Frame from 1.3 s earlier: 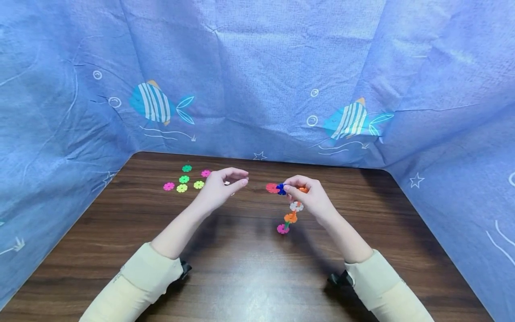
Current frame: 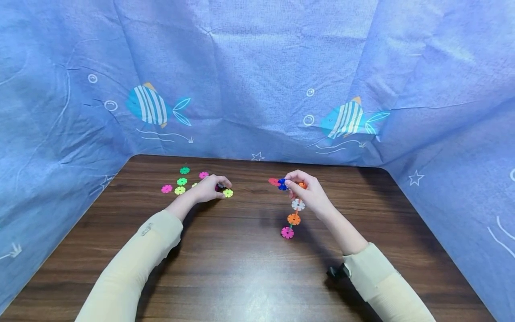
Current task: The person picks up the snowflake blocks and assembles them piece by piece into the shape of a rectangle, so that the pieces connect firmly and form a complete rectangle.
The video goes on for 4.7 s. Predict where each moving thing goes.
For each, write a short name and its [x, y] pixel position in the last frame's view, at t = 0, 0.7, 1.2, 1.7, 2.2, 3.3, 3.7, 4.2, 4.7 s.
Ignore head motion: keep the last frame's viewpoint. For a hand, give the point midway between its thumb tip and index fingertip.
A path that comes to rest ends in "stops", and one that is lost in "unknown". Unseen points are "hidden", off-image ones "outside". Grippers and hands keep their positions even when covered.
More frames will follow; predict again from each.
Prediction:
yellow snowflake block: [228, 192] [224, 193] [226, 186] [236, 179] [250, 180] [261, 187] [264, 186] [261, 186] [268, 176]
left hand: [228, 192] [226, 195] [227, 186] [237, 177] [248, 177] [261, 184] [263, 183] [261, 183] [244, 177]
right hand: [285, 182] [285, 184] [285, 183] [285, 184] [282, 187] [277, 189] [278, 189] [276, 188] [281, 183]

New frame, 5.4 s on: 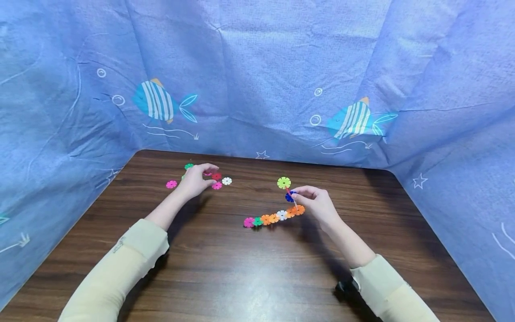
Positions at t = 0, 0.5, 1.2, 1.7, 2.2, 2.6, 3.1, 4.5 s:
multicolored snowflake block assembly: [282, 215] [273, 222] [272, 229] [275, 225] [273, 227] [269, 234] [269, 234] [269, 223]
yellow snowflake block: [284, 182] [287, 189] [291, 196] [291, 194] [291, 196] [293, 204] [292, 203] [289, 197]
pink snowflake block: [217, 186] [217, 186] [218, 192] [215, 187] [218, 185] [230, 187] [245, 195] [278, 198]
left hand: [217, 175] [217, 184] [217, 190] [214, 189] [218, 185] [228, 187] [244, 193] [276, 195]
right hand: [293, 195] [292, 204] [294, 206] [295, 203] [294, 201] [293, 201] [292, 199] [289, 197]

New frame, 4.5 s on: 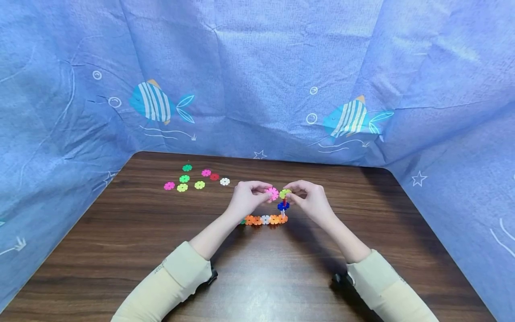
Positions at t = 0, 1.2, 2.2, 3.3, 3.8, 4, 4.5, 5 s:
left hand: [272, 192] [273, 198] [272, 199] [232, 173] [225, 180] [226, 182] [226, 187] [225, 188]

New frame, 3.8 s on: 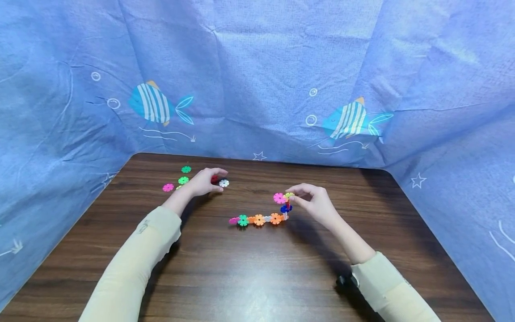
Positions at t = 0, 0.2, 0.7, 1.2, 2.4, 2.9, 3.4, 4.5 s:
white snowflake block: [224, 183] [224, 183] [221, 188] [222, 190] [254, 187] [264, 195] [270, 197] [271, 196]
left hand: [224, 181] [225, 183] [225, 188] [224, 189] [253, 187] [263, 195] [268, 198] [270, 197]

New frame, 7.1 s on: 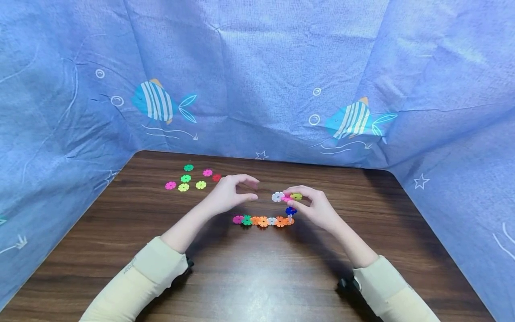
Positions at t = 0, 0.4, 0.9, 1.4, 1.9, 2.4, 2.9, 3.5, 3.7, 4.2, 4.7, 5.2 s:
yellow snowflake block: [201, 185] [201, 185] [201, 185] [201, 185] [199, 187] [201, 186] [210, 181] [234, 184] [242, 186] [257, 193] [266, 198] [269, 199]
left hand: [258, 190] [231, 182] [206, 180] [202, 184] [201, 187] [203, 186] [214, 179] [234, 183] [240, 183] [257, 189] [266, 194] [268, 196]

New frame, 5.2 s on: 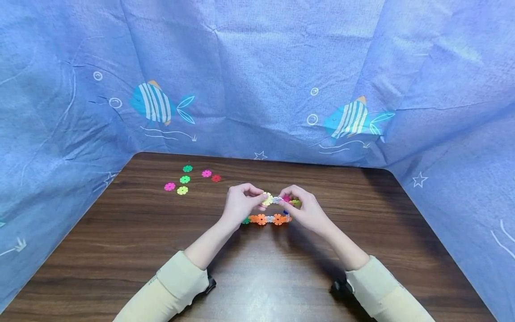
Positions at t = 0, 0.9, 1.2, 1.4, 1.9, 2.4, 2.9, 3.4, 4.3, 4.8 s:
yellow snowflake block: [183, 191] [183, 191] [183, 191] [183, 191] [183, 191] [183, 191] [183, 191] [182, 190] [182, 187] [185, 180]
left hand: [267, 196] [269, 200] [268, 200] [266, 201] [242, 204] [210, 198] [188, 194] [182, 191] [185, 189] [187, 179]

